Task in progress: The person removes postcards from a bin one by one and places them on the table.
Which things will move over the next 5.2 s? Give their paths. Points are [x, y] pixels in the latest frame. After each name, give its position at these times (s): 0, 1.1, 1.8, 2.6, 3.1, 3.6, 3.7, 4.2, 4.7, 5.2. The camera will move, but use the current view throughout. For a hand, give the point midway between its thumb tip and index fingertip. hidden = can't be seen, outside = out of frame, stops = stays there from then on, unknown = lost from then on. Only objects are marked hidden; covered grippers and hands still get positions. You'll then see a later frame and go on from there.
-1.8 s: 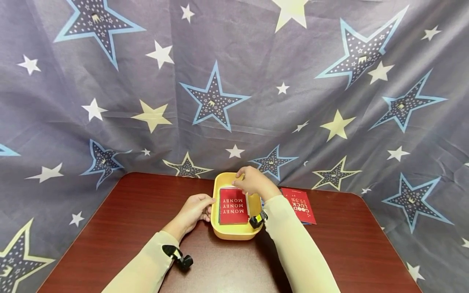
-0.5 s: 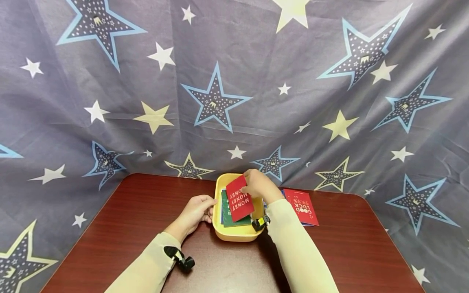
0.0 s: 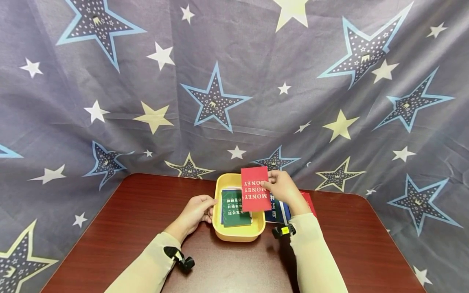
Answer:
red MONEY postcard: [256, 189] [312, 194] [305, 206] stops
right hand: [256, 181] [312, 182] [305, 198] [309, 198] [290, 184] [267, 180] [259, 180] [230, 187] [227, 199] [232, 191]

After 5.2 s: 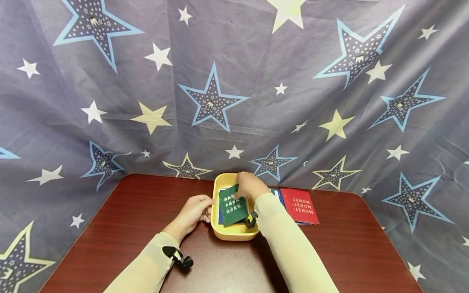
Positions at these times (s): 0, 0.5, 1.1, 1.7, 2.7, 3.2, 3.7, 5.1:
green postcard with white text: [234, 205] [244, 194] [271, 186] [308, 190] [307, 206] stops
right hand: [229, 190] [243, 182] [270, 174] [308, 176] [305, 199] [305, 196] [296, 181] [241, 188]

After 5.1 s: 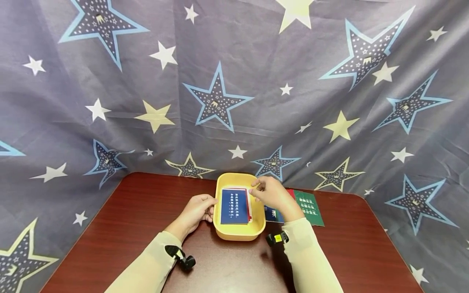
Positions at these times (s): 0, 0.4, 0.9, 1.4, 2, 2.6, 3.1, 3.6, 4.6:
blue postcard with two lines of small text: [234, 207] [234, 207] [235, 207] [235, 204] [254, 192] [281, 187] [308, 188] [323, 199] [314, 208]
right hand: [244, 188] [233, 190] [230, 195] [233, 189] [251, 177] [278, 175] [305, 177] [322, 189] [311, 201]

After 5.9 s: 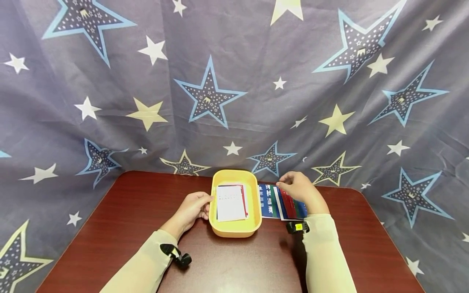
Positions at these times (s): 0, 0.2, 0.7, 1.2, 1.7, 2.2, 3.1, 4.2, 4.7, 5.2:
white postcard: [231, 203] [231, 203] [231, 203] [230, 203] [232, 201] [247, 185] [296, 181] [310, 200] stops
right hand: [273, 184] [262, 182] [234, 182] [222, 193] [229, 187] [247, 173] [296, 169] [310, 192] stops

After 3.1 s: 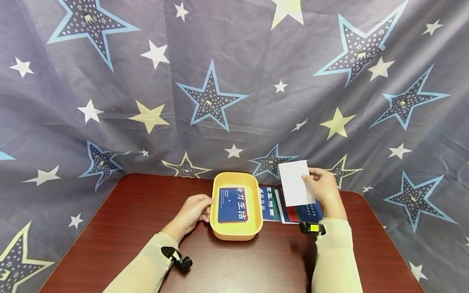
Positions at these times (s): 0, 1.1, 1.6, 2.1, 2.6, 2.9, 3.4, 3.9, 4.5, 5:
white postcard: [297, 183] [311, 202] [310, 205] stops
right hand: [297, 172] [311, 195] [311, 200] [313, 197] [298, 183] [277, 179] [248, 181] [230, 185] [226, 197] [229, 194]

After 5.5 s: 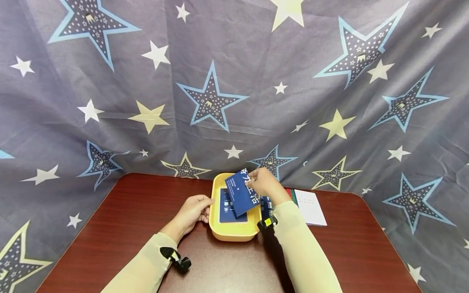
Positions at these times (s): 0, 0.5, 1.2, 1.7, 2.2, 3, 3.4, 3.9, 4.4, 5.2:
blue postcard with large white characters: [243, 193] [258, 188] [292, 184] [315, 196] [315, 203] [314, 207] stops
right hand: [241, 179] [259, 176] [293, 174] [318, 186] [315, 195] [315, 204] [312, 196] [287, 182] [254, 180] [225, 195]

